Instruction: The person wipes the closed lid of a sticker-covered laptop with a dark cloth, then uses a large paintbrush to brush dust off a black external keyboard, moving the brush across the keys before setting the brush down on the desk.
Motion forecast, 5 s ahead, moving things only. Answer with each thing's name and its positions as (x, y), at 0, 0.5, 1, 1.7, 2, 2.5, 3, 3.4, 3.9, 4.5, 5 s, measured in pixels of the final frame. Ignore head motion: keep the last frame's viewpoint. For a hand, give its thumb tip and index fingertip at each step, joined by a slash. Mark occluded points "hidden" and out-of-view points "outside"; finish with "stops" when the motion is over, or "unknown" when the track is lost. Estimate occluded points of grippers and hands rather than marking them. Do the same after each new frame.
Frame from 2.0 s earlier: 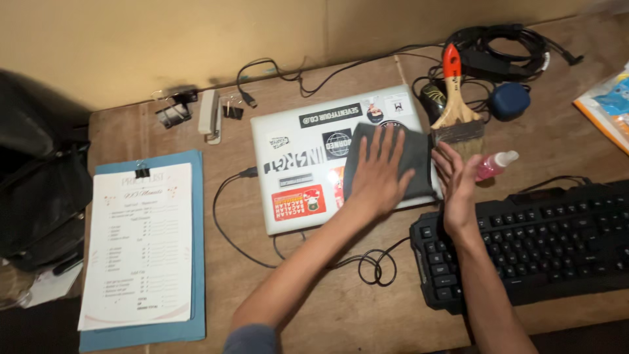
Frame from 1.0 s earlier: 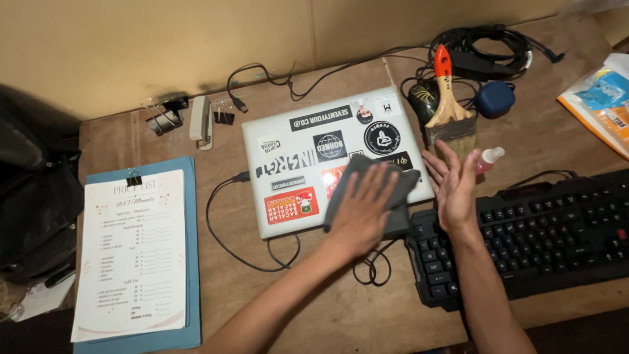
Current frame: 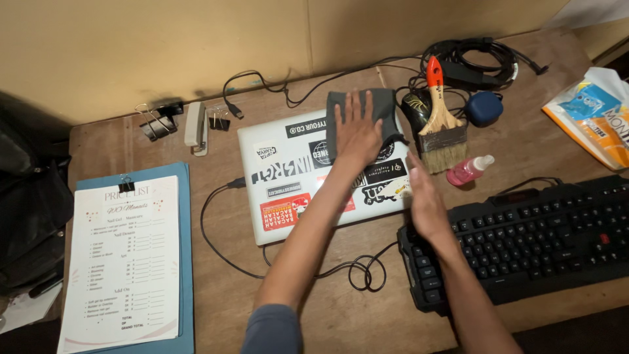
dark grey cloth: (362, 125) (277, 157) (374, 143) (274, 152) (359, 147) (291, 148) (304, 165) (350, 174) (285, 203) (264, 147) (296, 204)
left hand: (380, 120)/(365, 91) (297, 152)/(271, 127) (395, 149)/(386, 116) (296, 144)/(270, 121) (380, 150)/(366, 116) (310, 143)/(289, 116) (325, 160)/(303, 131) (369, 180)/(357, 146) (302, 200)/(282, 170) (281, 138)/(257, 117) (314, 205)/(297, 173)
right hand: (416, 170)/(409, 154) (398, 175)/(407, 159) (406, 173)/(407, 158) (405, 173)/(406, 159) (407, 173)/(406, 159) (405, 174)/(405, 160) (407, 173)/(405, 158) (407, 173)/(405, 159) (406, 172)/(406, 158) (402, 175)/(405, 159) (412, 170)/(407, 159)

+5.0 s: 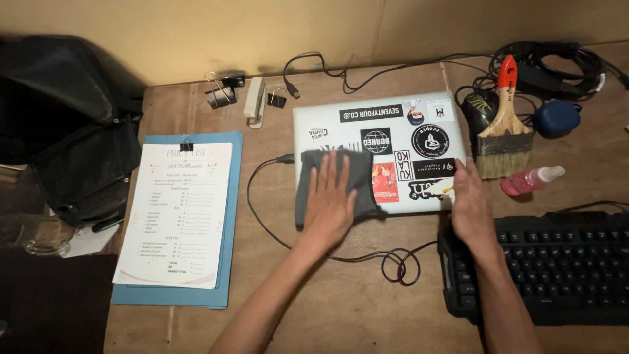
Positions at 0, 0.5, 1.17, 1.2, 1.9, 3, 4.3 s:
dark grey cloth: (336, 188) (407, 186) (357, 195) (363, 195) (429, 122) (417, 129) (418, 144)
left hand: (353, 192)/(341, 158) (433, 194)/(426, 156) (384, 201)/(375, 165) (386, 201)/(378, 165) (452, 118)/(443, 86) (434, 131)/(426, 96) (438, 154)/(434, 116)
right hand: (464, 169)/(458, 159) (498, 168)/(468, 150) (513, 165)/(472, 151) (516, 164)/(473, 151) (514, 166)/(480, 151) (501, 168)/(472, 151) (446, 180)/(477, 151)

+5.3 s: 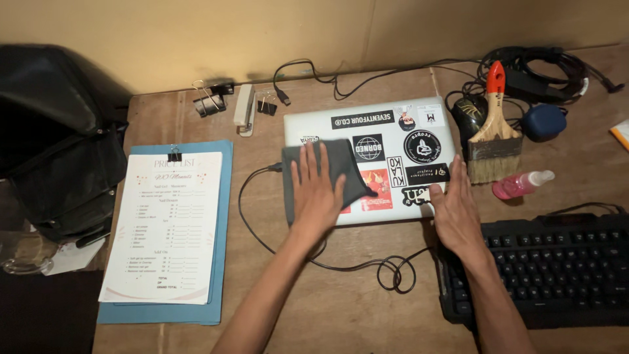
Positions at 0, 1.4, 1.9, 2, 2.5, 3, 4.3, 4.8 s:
dark grey cloth: (322, 179) (329, 133) (406, 145) (388, 144) (316, 162) (409, 161) (364, 133) (358, 191)
left hand: (343, 175)/(319, 145) (352, 126)/(330, 104) (430, 149)/(423, 115) (413, 147)/(401, 113) (340, 156)/(312, 126) (435, 169)/(427, 133) (389, 131)/(367, 102) (385, 193)/(365, 156)

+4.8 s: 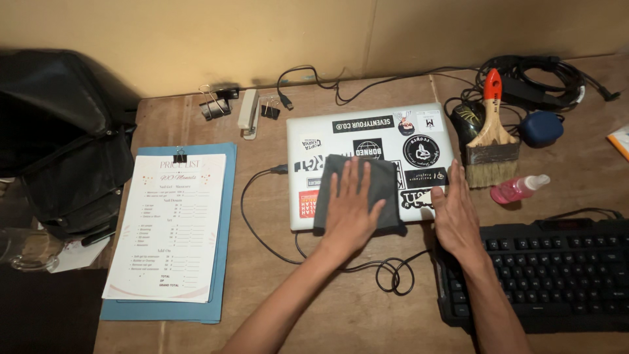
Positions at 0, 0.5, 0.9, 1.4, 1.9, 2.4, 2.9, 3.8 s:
dark grey cloth: (358, 195) (319, 138) (329, 191) (312, 146) (315, 176) (336, 198) (386, 192) (400, 187)
left hand: (385, 197)/(365, 161) (340, 131)/(316, 106) (351, 193)/(327, 161) (333, 138)/(310, 111) (335, 173)/(310, 143) (359, 195)/(335, 164) (413, 198)/(393, 159) (431, 192)/(407, 154)
right hand: (436, 185)/(459, 162) (432, 187)/(455, 162) (430, 187)/(456, 162) (429, 189)/(455, 163) (432, 188)/(457, 163) (432, 187)/(456, 162) (436, 187)/(461, 161) (456, 182)/(463, 160)

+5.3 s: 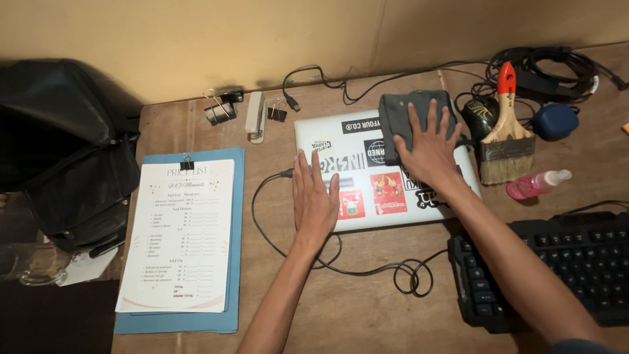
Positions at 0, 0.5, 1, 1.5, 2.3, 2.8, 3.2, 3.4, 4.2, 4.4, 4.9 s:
dark grey cloth: (419, 126) (434, 184) (425, 133) (416, 156) (422, 166) (429, 137) (434, 147) (445, 191) (357, 138) (325, 141) (428, 127)
right hand: (395, 140)/(412, 105) (409, 197)/(427, 159) (404, 145)/(424, 112) (423, 153)/(446, 130) (445, 160)/(460, 125) (400, 144)/(420, 110) (416, 152)/(428, 120) (424, 197)/(444, 163) (338, 148)/(348, 114) (315, 153)/(312, 122) (408, 123)/(424, 97)

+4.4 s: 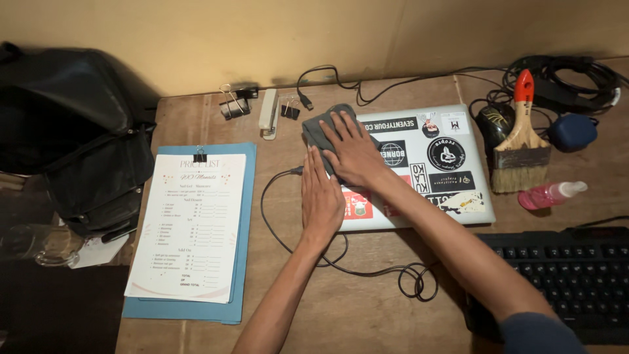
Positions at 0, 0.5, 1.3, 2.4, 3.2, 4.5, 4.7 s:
dark grey cloth: (336, 141) (441, 130) (358, 138) (454, 144) (331, 139) (356, 162) (344, 137)
left hand: (335, 177)/(313, 149) (339, 175)/(316, 150) (342, 172)/(314, 147) (346, 175)/(319, 149) (350, 173)/(309, 146) (330, 171)/(307, 149) (333, 172)/(307, 149)
right hand: (325, 153)/(324, 122) (420, 125)/(438, 100) (346, 149)/(348, 118) (429, 144)/(453, 114) (317, 159)/(317, 122) (334, 176)/(343, 137) (322, 145)/(334, 112)

